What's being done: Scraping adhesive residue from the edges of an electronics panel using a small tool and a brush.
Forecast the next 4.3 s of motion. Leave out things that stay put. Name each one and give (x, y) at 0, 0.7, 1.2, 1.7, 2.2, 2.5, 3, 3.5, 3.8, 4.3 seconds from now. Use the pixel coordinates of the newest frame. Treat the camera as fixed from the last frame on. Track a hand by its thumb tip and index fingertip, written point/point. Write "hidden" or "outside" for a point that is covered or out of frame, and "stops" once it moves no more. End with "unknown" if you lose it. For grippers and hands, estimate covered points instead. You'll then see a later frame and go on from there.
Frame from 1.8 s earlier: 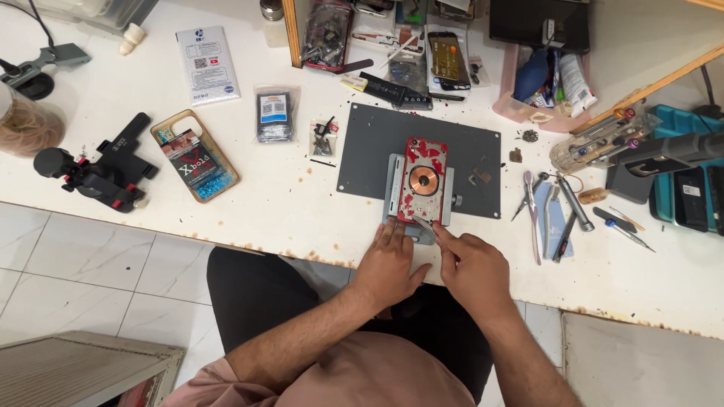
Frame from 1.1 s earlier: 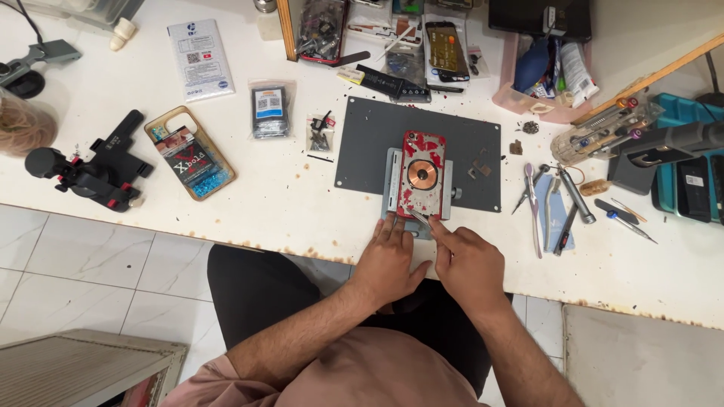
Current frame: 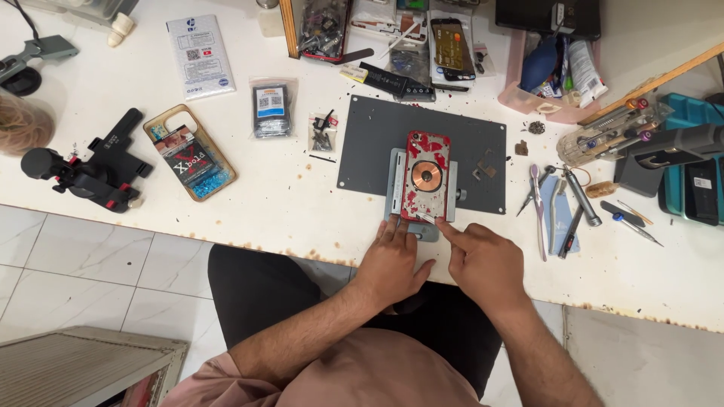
right hand: (456, 238)/(440, 227) (454, 238)/(435, 223) (461, 234)/(436, 222) (461, 228)/(437, 222) (452, 228)/(438, 218) (458, 220)/(441, 210) (458, 225)/(438, 216) (456, 223)/(438, 214) (459, 226)/(435, 216) (449, 228)/(435, 220)

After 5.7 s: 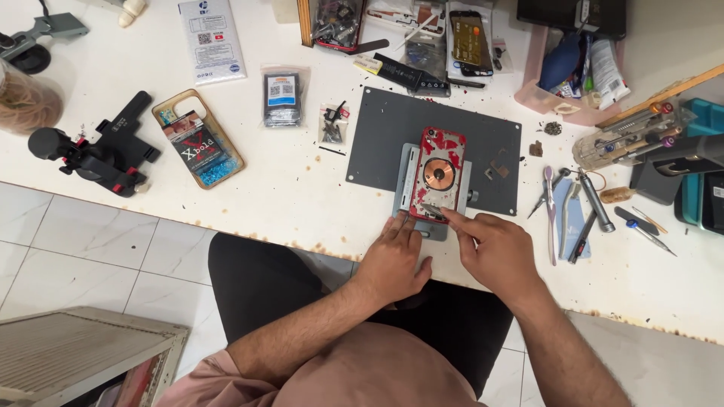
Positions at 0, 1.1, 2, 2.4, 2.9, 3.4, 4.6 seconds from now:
thin metal scraper tool: (437, 211) (436, 218) (449, 219) (453, 219) (450, 220) (456, 224) (474, 215)
right hand: (459, 224)/(442, 214) (455, 231)/(444, 221) (469, 232)/(458, 223) (475, 237)/(463, 228) (471, 248)/(458, 225) (474, 248)/(463, 231) (488, 238)/(480, 223)

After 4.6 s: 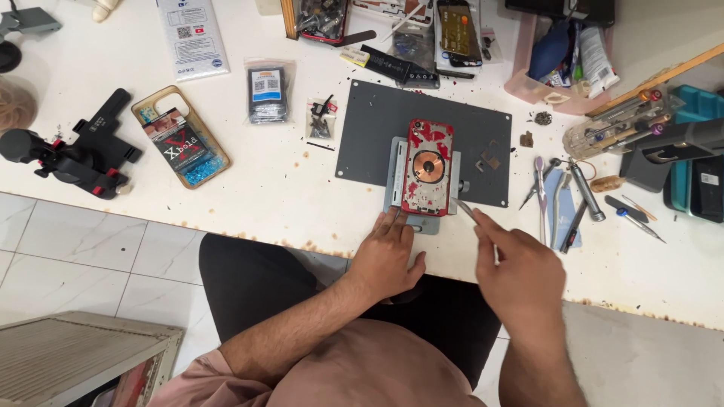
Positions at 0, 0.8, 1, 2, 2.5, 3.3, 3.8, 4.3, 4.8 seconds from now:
thin metal scraper tool: (467, 209) (530, 226) stops
small wooden brush: (606, 183) (606, 183) (609, 186) (464, 214) (464, 210) (465, 210) (472, 207) (611, 204) (618, 189)
right hand: (481, 232)/(473, 217) (586, 203)/(598, 207) (615, 178)/(642, 183) (460, 214)/(459, 199) (462, 204)/(460, 200) (460, 205)/(459, 202) (474, 202)/(469, 197) (601, 204)/(610, 194) (608, 185)/(614, 187)

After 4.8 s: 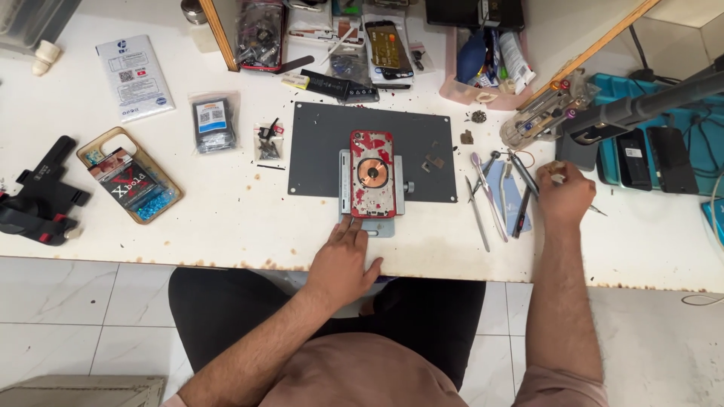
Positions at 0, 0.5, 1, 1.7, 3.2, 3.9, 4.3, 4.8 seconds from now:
thin metal scraper tool: (477, 215) (471, 205) (418, 215) (390, 219) (391, 213) (388, 213) stops
right hand: (546, 168)/(551, 170) (475, 221)/(477, 214) (435, 232)/(426, 217) (410, 230)/(400, 218) (418, 230)/(406, 220) (413, 236)/(405, 228) (413, 248)/(399, 218) (416, 240)/(400, 215)

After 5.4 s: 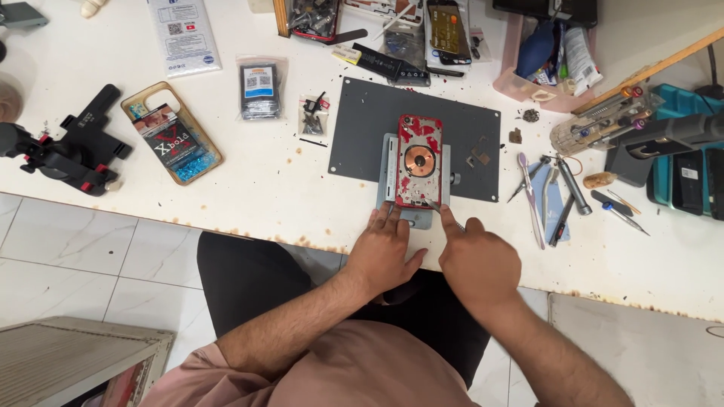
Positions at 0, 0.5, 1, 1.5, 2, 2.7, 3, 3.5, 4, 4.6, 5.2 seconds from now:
right hand: (458, 239)/(447, 210) (461, 241)/(448, 211) (456, 237)/(448, 207) (465, 223)/(454, 214) (463, 226)/(452, 216) (455, 243)/(445, 212) (459, 228)/(450, 218) (461, 229)/(449, 213) (461, 235)/(449, 209) (462, 226)/(451, 213) (464, 232)/(447, 214)

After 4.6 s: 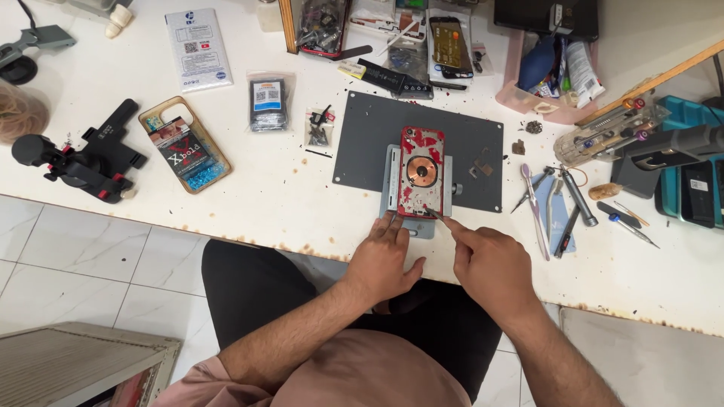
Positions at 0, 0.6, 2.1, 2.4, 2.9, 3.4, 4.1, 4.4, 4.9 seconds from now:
right hand: (462, 236)/(451, 223) (464, 242)/(448, 224) (471, 241)/(448, 222) (467, 231)/(447, 218) (458, 249)/(440, 221) (462, 241)/(444, 222) (463, 241)/(444, 223) (459, 228)/(437, 210) (461, 236)/(444, 220)

